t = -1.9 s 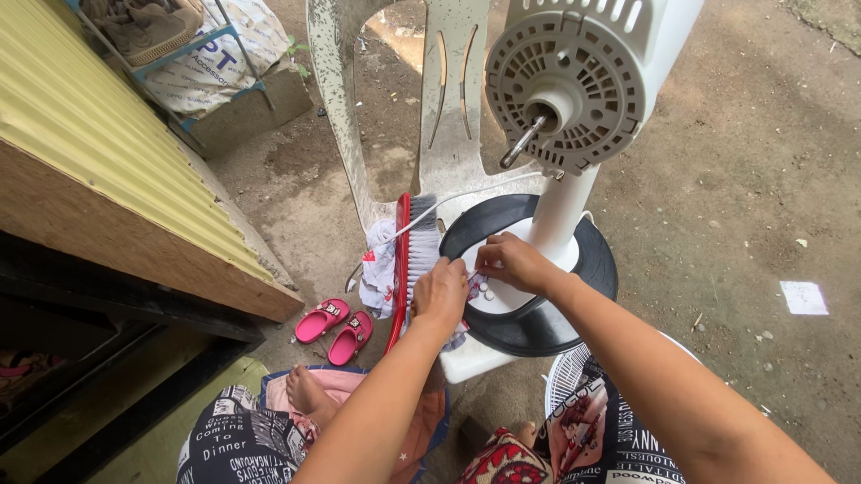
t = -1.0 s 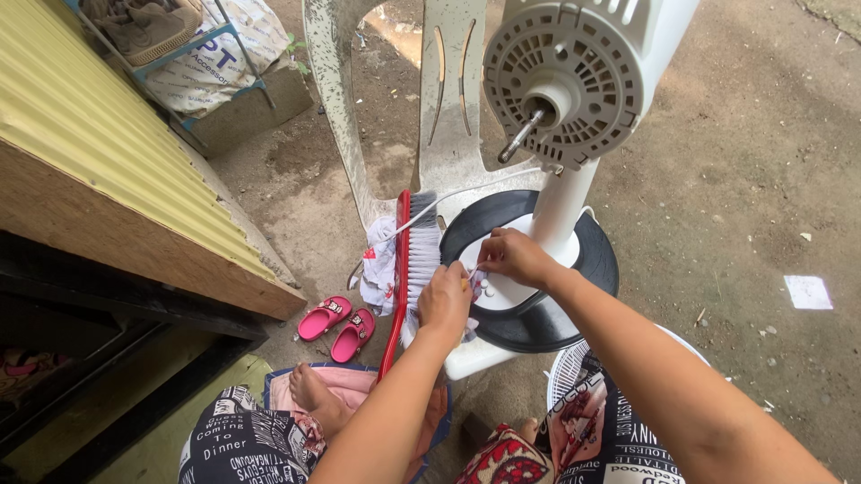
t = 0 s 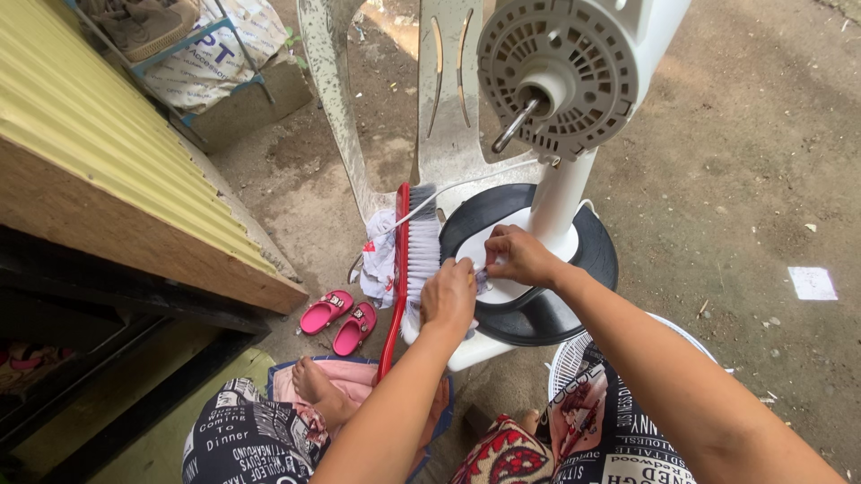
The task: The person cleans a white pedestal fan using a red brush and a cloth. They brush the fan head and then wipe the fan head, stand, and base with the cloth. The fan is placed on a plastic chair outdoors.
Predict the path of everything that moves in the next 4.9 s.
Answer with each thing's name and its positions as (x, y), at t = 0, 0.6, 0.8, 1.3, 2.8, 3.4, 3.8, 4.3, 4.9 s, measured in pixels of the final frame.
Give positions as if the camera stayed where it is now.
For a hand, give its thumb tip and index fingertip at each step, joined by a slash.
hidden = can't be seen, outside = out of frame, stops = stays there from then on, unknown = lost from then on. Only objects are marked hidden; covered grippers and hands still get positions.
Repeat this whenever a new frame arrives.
small white and yellow rag: (475, 288) (478, 289) (474, 288) (479, 291) (478, 300) (479, 304) (498, 336) (477, 260) (494, 283)
left hand: (471, 276)/(468, 270) (468, 278)/(471, 274) (466, 287)/(465, 281) (476, 282)/(473, 278) (473, 307)/(471, 296) (478, 311)/(474, 301) (471, 286)/(495, 302) (483, 332)/(470, 294) (486, 337)/(470, 294)
right hand: (486, 277)/(496, 267) (490, 273)/(498, 266) (488, 274)/(494, 268) (492, 271)/(501, 262) (494, 284)/(497, 277) (492, 287)/(495, 279) (488, 337)/(483, 292) (482, 273)/(473, 251) (508, 312)/(496, 276)

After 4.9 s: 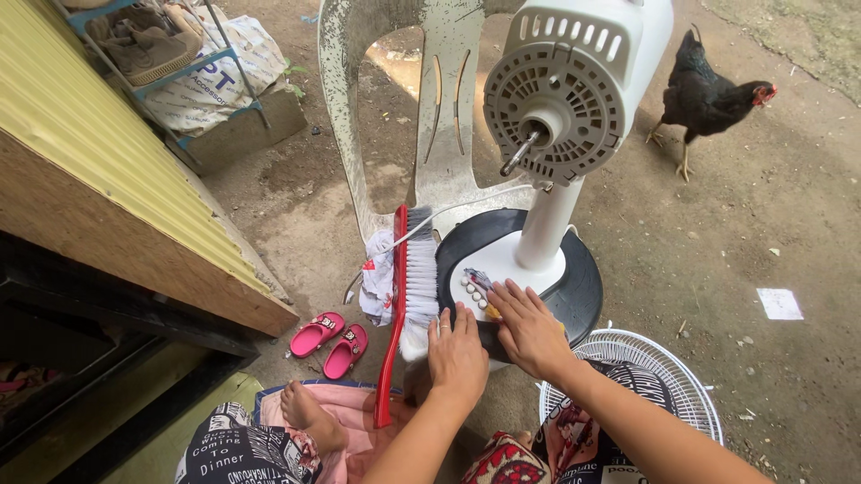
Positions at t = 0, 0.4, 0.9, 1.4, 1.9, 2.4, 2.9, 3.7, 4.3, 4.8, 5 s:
white pedestal fan with black base: (557, 194) (557, 194) (557, 194) (557, 194) (557, 194) (557, 194) (557, 194) (574, 182) (570, 178) stops
small white and yellow rag: (490, 298) (490, 260) (513, 344) (444, 251) (400, 229) (389, 225) stops
white cloth with red print: (377, 278) (377, 278) (377, 278) (380, 271) (354, 257) (475, 296) (567, 327) (570, 281) (545, 312) (562, 284) (527, 333)
left hand: (483, 351)/(467, 308) (479, 349)/(466, 307) (453, 314)/(452, 305) (391, 290)/(375, 291) (345, 242)/(330, 238) (435, 305)/(439, 296) (502, 282)/(480, 253) (577, 228)/(553, 207) (573, 227)/(548, 215) (571, 222)/(546, 199) (573, 221)/(545, 200)
right hand: (503, 326)/(492, 290) (491, 279)/(492, 254) (541, 373)/(517, 337) (441, 244)/(457, 232) (411, 214)/(425, 203) (553, 275)/(543, 278) (581, 295)/(583, 276) (584, 260)/(596, 246) (544, 306)/(572, 281) (574, 278)/(586, 264) (538, 336)/(564, 321)

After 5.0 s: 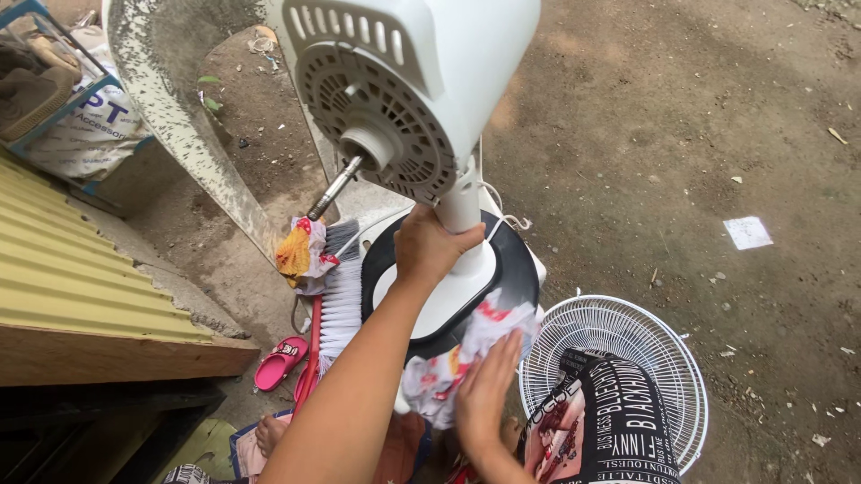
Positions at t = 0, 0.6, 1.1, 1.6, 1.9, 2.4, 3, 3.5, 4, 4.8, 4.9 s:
white cloth with red print: (464, 356) (508, 267) (489, 330) (479, 196) (481, 245) (477, 180) (473, 217) (475, 271) (412, 343) (418, 348) (398, 349)
left hand: (483, 230)/(451, 208) (487, 233)/(458, 216) (489, 240)/(460, 221) (448, 208)/(447, 217) (451, 209)/(451, 233) (448, 215)/(450, 204) (449, 208)/(455, 214) (450, 212)/(452, 238) (454, 210)/(452, 231) (407, 387)/(394, 365) (398, 413)/(384, 392)
right hand: (480, 352)/(506, 330) (504, 251)/(493, 222) (506, 308)/(501, 284) (485, 201)/(477, 171) (492, 223)/(476, 222) (480, 183)/(472, 160) (486, 191)/(469, 166) (481, 268)/(482, 272) (405, 299)/(413, 291) (418, 396)/(404, 364) (394, 393)/(373, 354)

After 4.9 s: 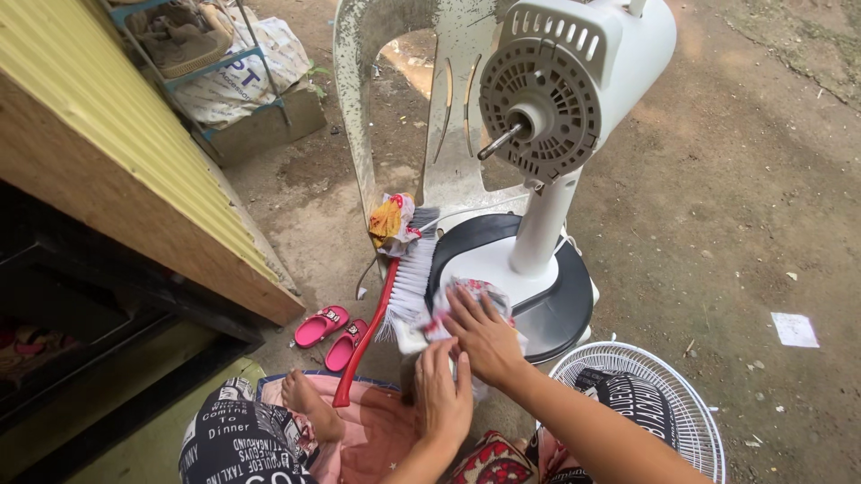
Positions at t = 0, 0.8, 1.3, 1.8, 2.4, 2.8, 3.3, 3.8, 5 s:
white pedestal fan with black base: (553, 192) (553, 192) (553, 188) (579, 201) (579, 204) (581, 203) (554, 196) (542, 187) (541, 187)
white cloth with red print: (467, 312) (501, 351) (591, 351) (660, 292) (581, 283) (585, 282) (592, 281) (579, 250) (589, 310)
left hand: (464, 356)/(454, 339) (469, 320)/(460, 302) (589, 192)/(546, 189) (585, 248)/(585, 224) (607, 219)/(586, 195) (606, 221)/(584, 201) (579, 205)/(560, 190) (576, 200)/(555, 185) (575, 197)/(554, 185)
right hand: (455, 348)/(446, 310) (478, 380)/(456, 353) (620, 338)/(609, 322) (694, 290)/(698, 275) (566, 301)/(576, 286) (530, 249)/(530, 225) (579, 301)/(599, 283) (580, 267)/(586, 252) (573, 328)/(581, 322)

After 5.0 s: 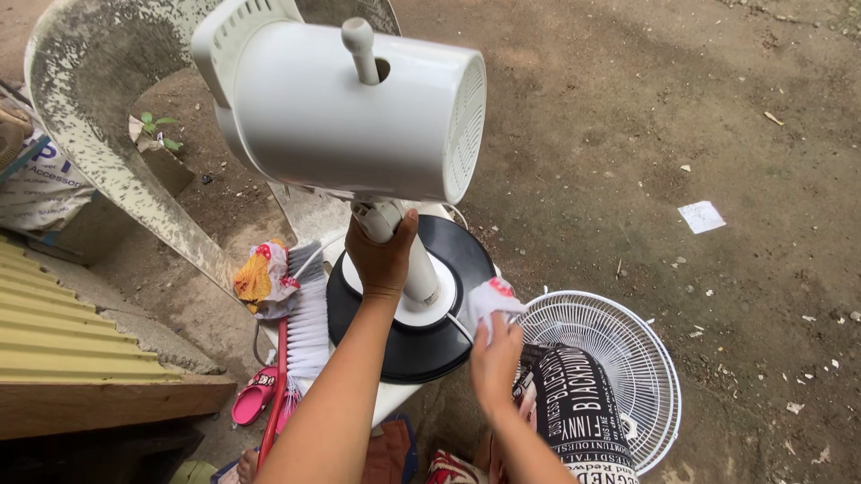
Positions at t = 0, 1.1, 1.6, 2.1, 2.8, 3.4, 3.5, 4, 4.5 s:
white pedestal fan with black base: (381, 208) (336, 207) (336, 210) (361, 234) (374, 233) (365, 257) stops
white cloth with red print: (494, 302) (386, 220) (457, 244) (414, 229) (433, 231) (458, 307) (459, 311) (497, 376) (486, 370)
white power cord: (460, 327) (460, 327) (460, 327) (460, 327) (460, 327) (441, 321) (442, 324) (475, 346) (461, 335)
left hand: (413, 212)/(391, 203) (416, 213)/(395, 196) (412, 218)/(388, 198) (409, 220)/(395, 202) (409, 221)/(380, 201) (438, 351)/(409, 321) (435, 378)/(412, 328) (428, 390)/(409, 334) (421, 394)/(407, 332)
right hand: (483, 329)/(491, 317) (402, 230)/(399, 210) (443, 263)/(439, 249) (442, 203)/(410, 199) (409, 274)/(418, 243) (457, 338)/(467, 324) (460, 342)/(469, 327) (494, 394)/(506, 389) (474, 342)/(472, 361)

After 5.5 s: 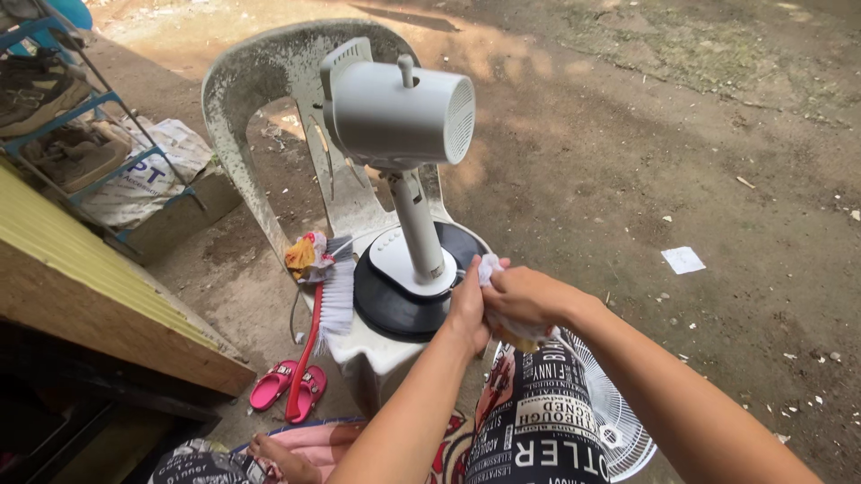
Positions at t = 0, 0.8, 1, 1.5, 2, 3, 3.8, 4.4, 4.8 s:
white cloth with red print: (504, 298) (497, 278) (492, 278) (498, 245) (527, 258) (460, 207) (524, 175) (513, 182) (493, 192)
white power cord: (471, 276) (474, 256) (462, 261) (423, 231) (411, 250) (453, 305) (440, 232) (458, 229) (439, 212)
left hand: (472, 262)/(505, 264) (466, 242)/(505, 236) (441, 236)/(472, 229) (457, 234)/(477, 230) (301, 241)/(312, 232) (458, 234)/(458, 231) (379, 253)/(392, 256) (412, 246)/(403, 238) (394, 229)/(412, 237)
right hand: (479, 288)/(495, 299) (476, 256)/(484, 268) (488, 277)/(495, 293) (493, 254)/(495, 263) (523, 262)/(514, 266) (457, 212)/(471, 236) (537, 139)/(527, 187) (527, 145)/(515, 193) (513, 157)/(496, 201)

